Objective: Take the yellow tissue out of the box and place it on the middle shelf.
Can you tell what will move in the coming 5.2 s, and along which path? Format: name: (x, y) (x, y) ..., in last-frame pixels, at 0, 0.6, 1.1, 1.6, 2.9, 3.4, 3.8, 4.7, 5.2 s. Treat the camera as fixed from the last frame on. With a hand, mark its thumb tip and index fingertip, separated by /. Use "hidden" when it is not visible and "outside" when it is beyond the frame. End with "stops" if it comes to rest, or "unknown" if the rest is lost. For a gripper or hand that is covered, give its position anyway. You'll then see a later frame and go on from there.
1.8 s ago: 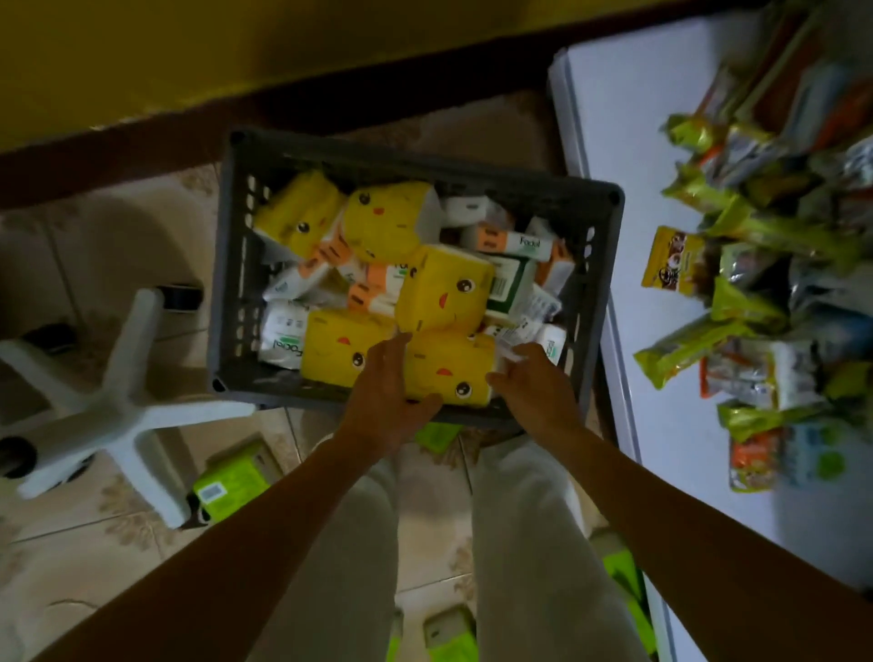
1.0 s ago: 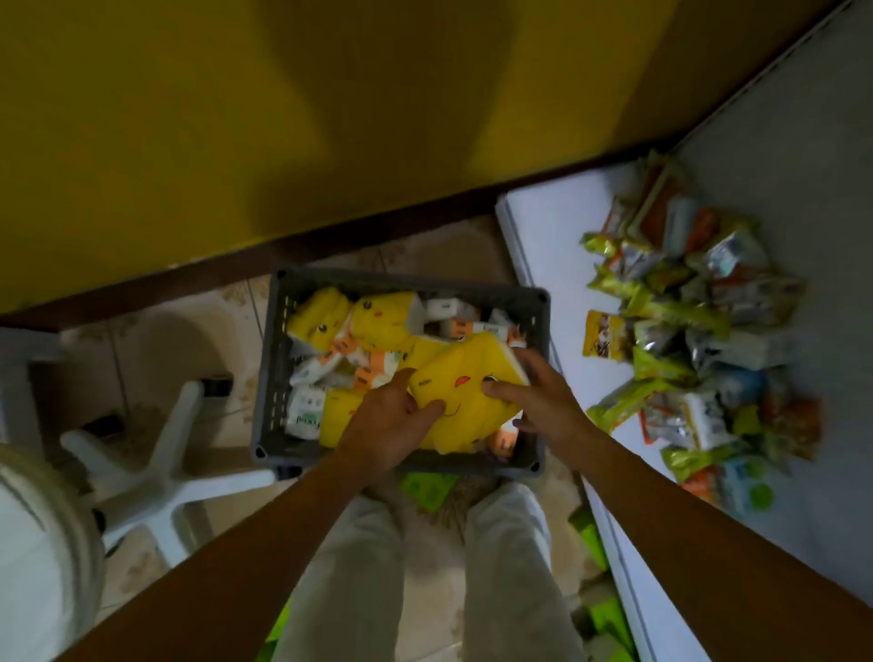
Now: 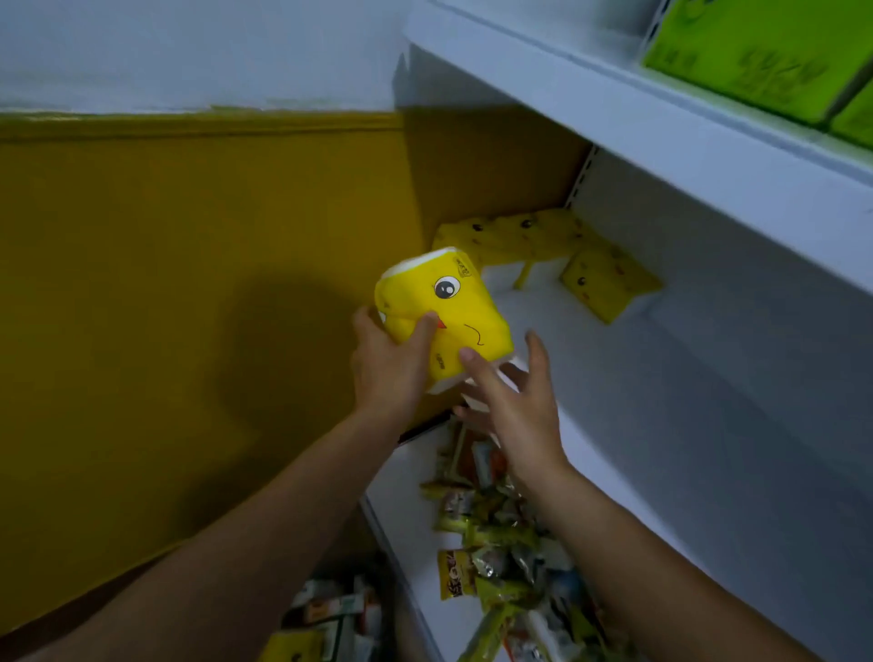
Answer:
yellow tissue pack with cartoon face: (443, 314) (554, 317) (565, 293) (579, 282) stops
yellow tissue pack with cartoon face: (293, 647) (293, 647) (293, 647) (293, 647) outside outside (287, 619) (528, 322) (518, 310)
left hand: (431, 307)/(376, 298) (482, 332)/(460, 316) (473, 344)/(454, 313) (452, 367)/(437, 332) outside outside (256, 623)/(248, 603) (456, 386)/(447, 349) (476, 418)/(479, 387)
right hand: (462, 343)/(521, 318) (554, 346)/(594, 309) (572, 321)/(609, 284) (525, 313)/(561, 262) outside outside outside/(301, 598) (524, 368)/(568, 318) (519, 333)/(560, 304)

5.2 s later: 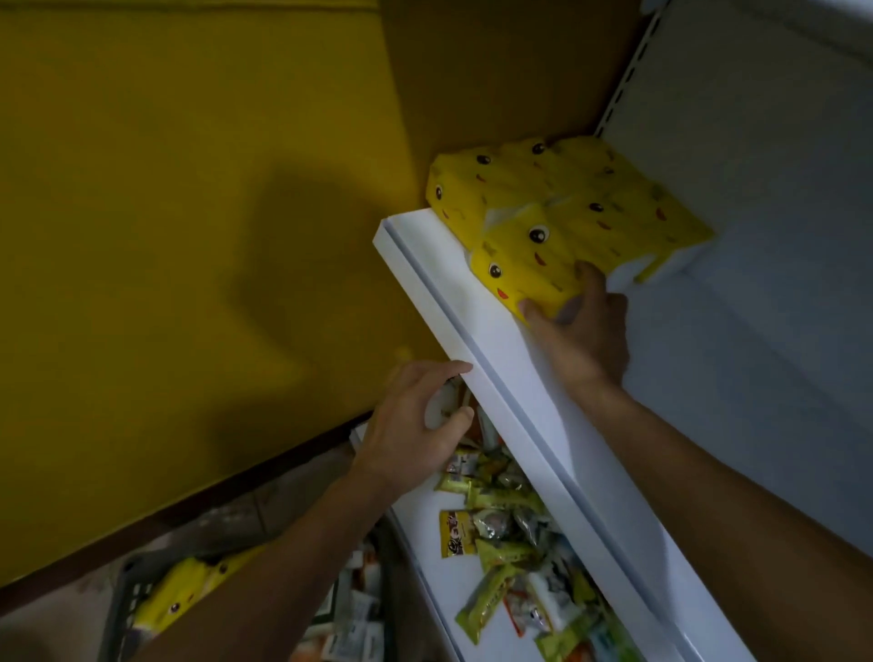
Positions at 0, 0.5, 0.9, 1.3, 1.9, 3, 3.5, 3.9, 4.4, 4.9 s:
yellow tissue pack with cartoon face: outside outside outside outside outside (237, 550) (447, 473) (676, 406) (730, 320) (730, 303)
left hand: (471, 403)/(476, 365) (448, 398)/(454, 358) (309, 492)/(314, 438) outside/(152, 646) outside (238, 514)/(190, 428) (444, 452)/(361, 396) (563, 422)/(557, 390) (622, 368)/(621, 340) (616, 361)/(620, 340)
right hand: (528, 296)/(582, 260) (525, 287)/(595, 231) (339, 372)/(379, 305) (215, 592)/(249, 532) outside (262, 491)/(319, 400) (460, 519)/(574, 431) (711, 441)/(756, 417) (744, 330)/(778, 335) (753, 317)/(754, 334)

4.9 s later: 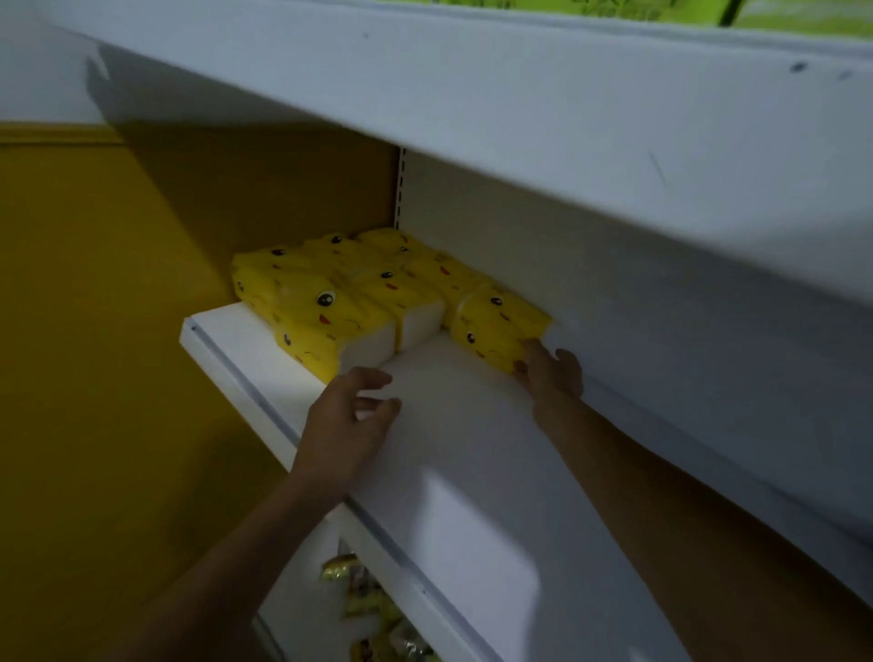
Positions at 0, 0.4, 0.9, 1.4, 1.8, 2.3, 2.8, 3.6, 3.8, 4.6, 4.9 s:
yellow tissue pack with cartoon face: (499, 328) (477, 323) stops
yellow tissue pack with cartoon face: outside outside outside outside outside outside outside (375, 405) (445, 374) (461, 336) (465, 341)
left hand: (393, 391)/(393, 372) (220, 450)/(218, 422) outside outside outside outside outside (243, 419)/(250, 372) (275, 447)/(282, 411) (254, 431)/(262, 402) (121, 497)/(136, 459)
right hand: (520, 335)/(536, 351) (347, 334)/(364, 315) outside/(43, 659) outside outside outside outside/(0, 641) (354, 465)/(423, 355) (430, 415)/(500, 353) (449, 365)/(513, 319) (330, 390)/(381, 322)

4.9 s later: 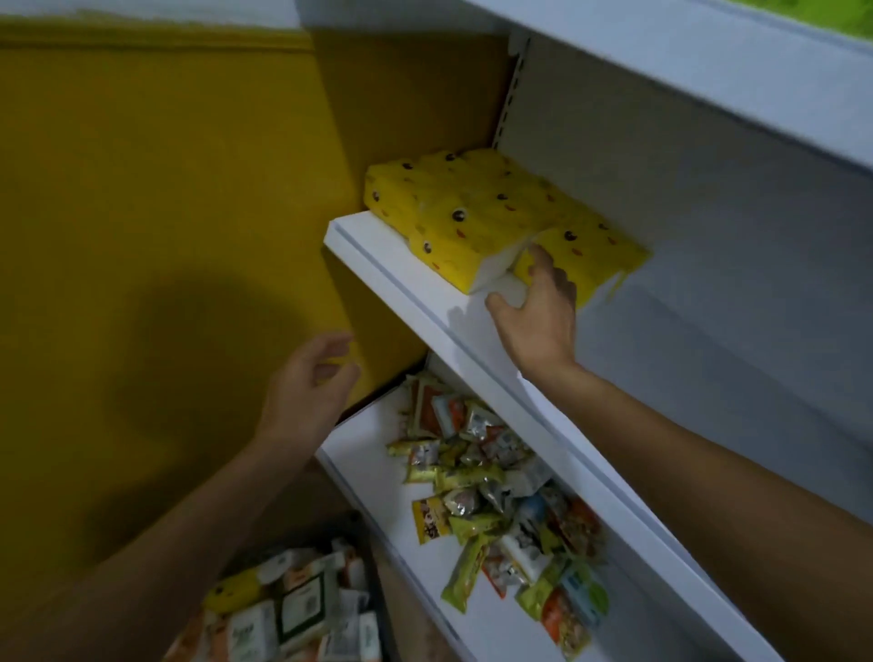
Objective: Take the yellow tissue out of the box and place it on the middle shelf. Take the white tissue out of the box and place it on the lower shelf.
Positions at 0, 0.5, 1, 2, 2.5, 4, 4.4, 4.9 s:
yellow tissue pack with cartoon face: (235, 591) (235, 591) (235, 591) (200, 642) (284, 458) (530, 277) (506, 285) (506, 285)
left hand: (353, 354)/(354, 329) (125, 561)/(120, 537) outside outside (228, 503)/(187, 456) (347, 436)/(342, 419) (250, 555)/(247, 538) outside
right hand: (493, 292)/(534, 241) (243, 502)/(251, 449) (200, 630)/(212, 598) outside/(165, 605) (254, 506)/(272, 437) (514, 310)/(563, 275) (351, 417)/(373, 374) (246, 619)/(259, 570)

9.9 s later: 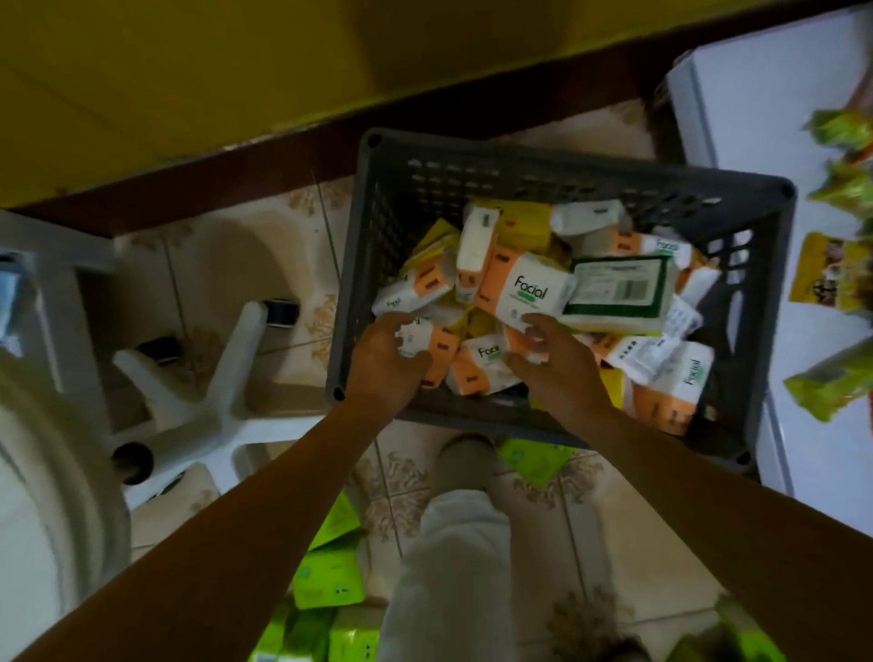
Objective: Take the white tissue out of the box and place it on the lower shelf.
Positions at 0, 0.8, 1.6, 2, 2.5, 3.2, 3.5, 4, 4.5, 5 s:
white and orange Facial tissue pack: (476, 250) (570, 259) hidden hidden hidden hidden hidden hidden hidden hidden
white and orange Facial tissue pack: (525, 289) (525, 289) (525, 289) (525, 289) (525, 289) (525, 289) (525, 289) (525, 289) (510, 286) (548, 298)
left hand: (426, 353)/(413, 319) (526, 334)/(476, 253) unknown
right hand: (501, 353)/(521, 316) (617, 264)/(634, 185) unknown

